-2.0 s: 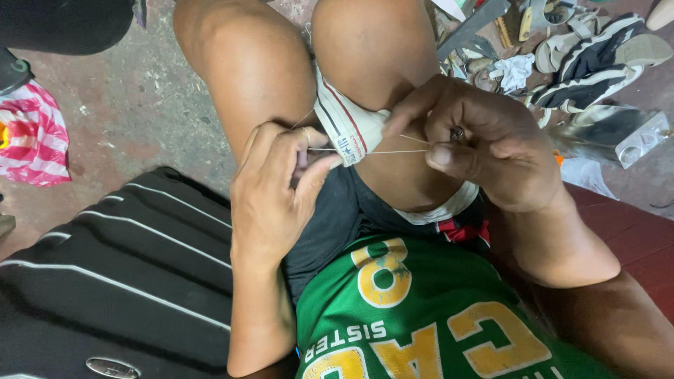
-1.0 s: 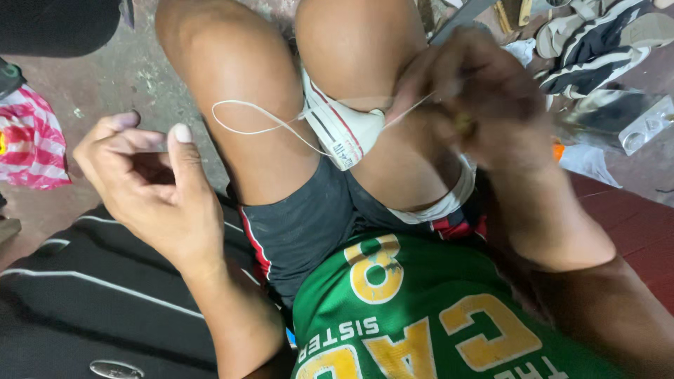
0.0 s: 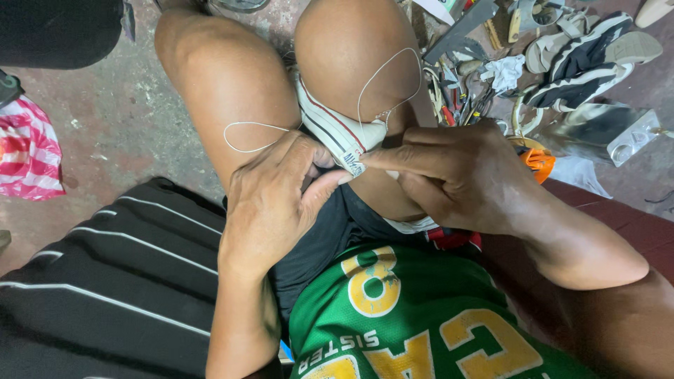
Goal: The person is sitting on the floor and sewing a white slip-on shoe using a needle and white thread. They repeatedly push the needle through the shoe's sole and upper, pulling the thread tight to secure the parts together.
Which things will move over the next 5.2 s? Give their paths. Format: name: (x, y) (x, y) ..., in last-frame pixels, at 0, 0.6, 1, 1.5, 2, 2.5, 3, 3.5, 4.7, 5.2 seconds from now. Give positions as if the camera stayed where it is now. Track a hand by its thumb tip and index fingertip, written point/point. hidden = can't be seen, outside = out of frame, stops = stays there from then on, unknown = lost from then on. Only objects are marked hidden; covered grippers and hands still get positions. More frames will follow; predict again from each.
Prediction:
white slip-on canvas shoe: (337, 128) (334, 127) (331, 121) (329, 127) (282, 154) (284, 152) (282, 141) (328, 141) (328, 128) (321, 129)
sewing awl needle with yellowish handle: (379, 166) (382, 161) (374, 160) (420, 126) (439, 121) (449, 119) (431, 132) (400, 129) (413, 143) (364, 159)
white thread: (269, 126) (267, 129) (265, 120) (239, 123) (355, 92) (358, 99) (362, 95) (351, 87) (340, 168) (316, 173)
left hand: (349, 175)/(322, 157) (353, 172)/(327, 148) (354, 168)/(324, 148) (355, 169)/(316, 149) (386, 176)/(359, 143) (380, 179)/(354, 147) (371, 182)/(338, 162) (347, 174)/(316, 151) (321, 185)/(311, 172) (288, 161)/(304, 159)
right hand: (402, 167)/(370, 153) (409, 170)/(382, 153) (406, 166)/(389, 153) (417, 136)/(390, 132) (438, 131)/(424, 127) (437, 136)/(424, 131) (418, 143)/(412, 140) (387, 142)/(393, 144) (396, 155)/(389, 144) (375, 164)/(369, 156)

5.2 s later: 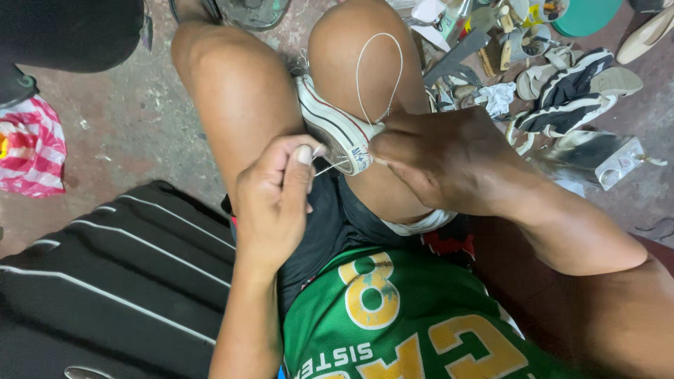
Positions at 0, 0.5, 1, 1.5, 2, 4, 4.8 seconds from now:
white slip-on canvas shoe: (335, 128) (330, 125) (340, 132) (346, 127) (347, 145) (385, 168) (340, 150)
sewing awl needle with yellowish handle: (374, 156) (372, 156) (383, 153) (389, 146) (430, 130) hidden (394, 188)
white thread: (329, 167) (343, 164) (354, 167) (358, 161) (369, 134) hidden (306, 174)
left hand: (304, 154)/(318, 155) (334, 164)/(327, 160) (343, 163)/(329, 152) (344, 159)/(332, 151) (375, 166)/(343, 125) (414, 203)/(360, 112) (292, 195)/(283, 156)
right hand: (383, 161)/(379, 152) (384, 150)/(380, 145) (373, 167)/(402, 143) (380, 168)/(417, 147) (408, 136)/(448, 122) (436, 37)/(423, 4) (383, 213)/(365, 166)

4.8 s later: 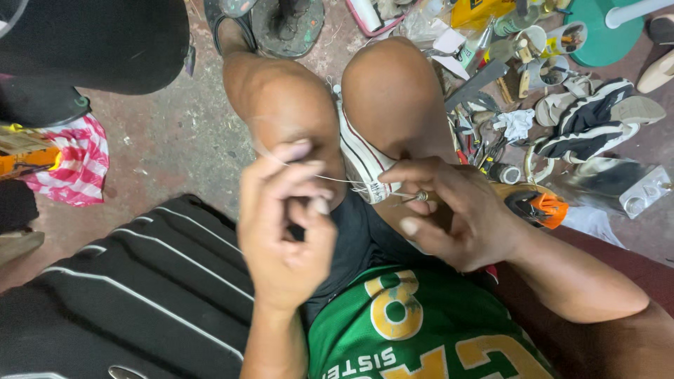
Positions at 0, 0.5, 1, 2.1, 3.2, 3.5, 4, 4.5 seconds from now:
white slip-on canvas shoe: (363, 158) (361, 150) (383, 151) (380, 146) (361, 148) (356, 148) (354, 148) (360, 155)
sewing awl needle with yellowish handle: (415, 196) (410, 166) (425, 159) (428, 158) (399, 160) (386, 169) (386, 171) (415, 181)
white thread: (332, 179) (291, 128) (296, 110) (415, 158) (332, 188) (339, 182) (307, 176) (318, 163)
left hand: (319, 197)/(313, 160) (335, 180)/(333, 142) (360, 150)/(380, 113) (352, 1)/outside (310, 181)/(306, 180) (350, 186)/(313, 188) (259, 175)/(238, 171) (348, 186)/(334, 180)
right hand: (403, 220)/(387, 174) (383, 190)/(389, 143) (386, 194)/(398, 126) (384, 185)/(407, 130) (364, 188)/(373, 140) (357, 190)/(366, 141) (353, 186)/(361, 141) (427, 193)/(396, 142)

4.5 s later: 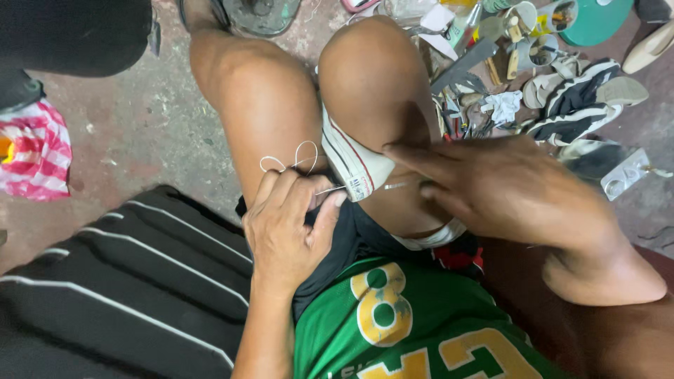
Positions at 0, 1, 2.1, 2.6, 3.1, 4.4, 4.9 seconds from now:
white slip-on canvas shoe: (352, 158) (349, 171) (351, 172) (357, 165) (363, 165) (370, 156) (369, 117)
sewing awl needle with yellowish handle: (411, 185) (345, 141) (338, 138) (445, 162) (444, 139) (418, 125) (457, 133)
white thread: (307, 168) (304, 162) (306, 161) (311, 164) (323, 158) hidden (406, 142)
left hand: (341, 192)/(325, 186) (359, 218)/(323, 193) (363, 209)/(329, 188) (352, 203)/(333, 187) (359, 199)/(326, 196) (383, 184)/(358, 154) (398, 187)/(356, 162)
right hand: (424, 197)/(390, 145) (350, 154)/(341, 145) (347, 147)/(353, 131) (428, 187)/(437, 180) (435, 145)/(441, 172) (403, 140)/(417, 159) (439, 127)/(446, 149)

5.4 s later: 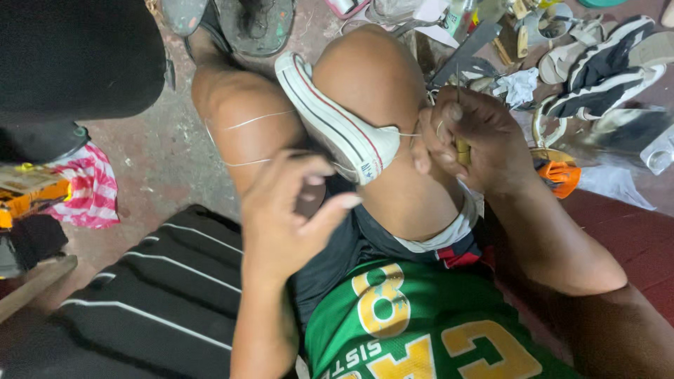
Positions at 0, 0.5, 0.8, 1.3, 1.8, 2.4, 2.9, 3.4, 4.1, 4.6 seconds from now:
white slip-on canvas shoe: (339, 126) (334, 118) (331, 119) (329, 117) (327, 119) (327, 117) (328, 115) (316, 119) (311, 144) (319, 137)
sewing awl needle with yellowish handle: (461, 142) (396, 173) (391, 176) (385, 172) (386, 174) (391, 171) (384, 170) (411, 164) (397, 162) (417, 135)
white thread: (405, 135) (243, 147) stops
left hand: (350, 194)/(320, 174) (367, 180)/(328, 173) (365, 182)/(328, 171) (367, 183)/(330, 172) (366, 187)/(329, 172) (367, 187)/(330, 171) (366, 183)/(330, 172) (361, 179)/(329, 162) (359, 186)/(320, 175) (371, 179)/(326, 170)
right hand: (460, 111)/(449, 145) (413, 175)/(389, 158) (414, 183)/(389, 169) (409, 176)/(379, 161) (414, 176)/(380, 163) (413, 169)/(371, 162) (420, 186)/(386, 163) (402, 165)/(380, 154) (386, 169)/(372, 162) (400, 150)/(383, 148)

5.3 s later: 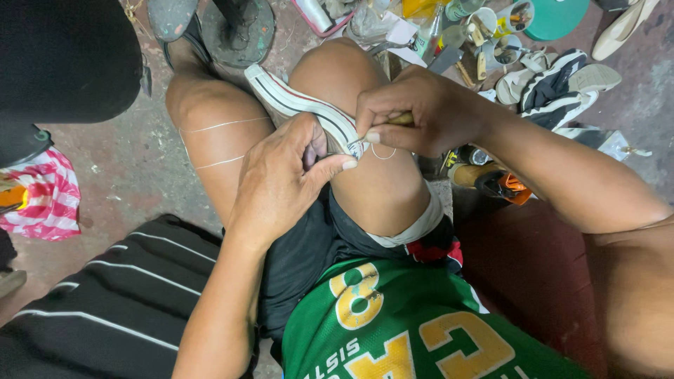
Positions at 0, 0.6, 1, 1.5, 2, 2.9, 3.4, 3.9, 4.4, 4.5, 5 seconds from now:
sewing awl needle with yellowish handle: (394, 121) (377, 139) (366, 142) (393, 139) (357, 160) (361, 149) (366, 150) (401, 156) (395, 157) (391, 164) (374, 198)
white thread: (216, 144) (296, 143) (249, 142) (318, 180) (329, 182) (353, 166) (332, 169) (368, 171) (365, 173) (344, 178) (331, 179)
left hand: (354, 164)/(312, 152) (331, 168)/(279, 130) (281, 163)/(269, 159) (277, 185)/(269, 184) (299, 175)/(308, 165) (323, 164)/(313, 149) (349, 165)/(311, 126) (353, 185)/(322, 151) (337, 164)/(329, 160) (326, 157)/(320, 156) (267, 167)/(261, 141)
right hand: (376, 136)/(368, 133) (357, 141)/(359, 137) (361, 152)/(356, 140) (390, 145)/(382, 138) (370, 167)/(362, 160) (358, 164)/(387, 143) (367, 158)/(406, 142) (386, 160)/(429, 142) (374, 150)/(411, 136) (366, 184)/(383, 147) (334, 212)/(360, 168)

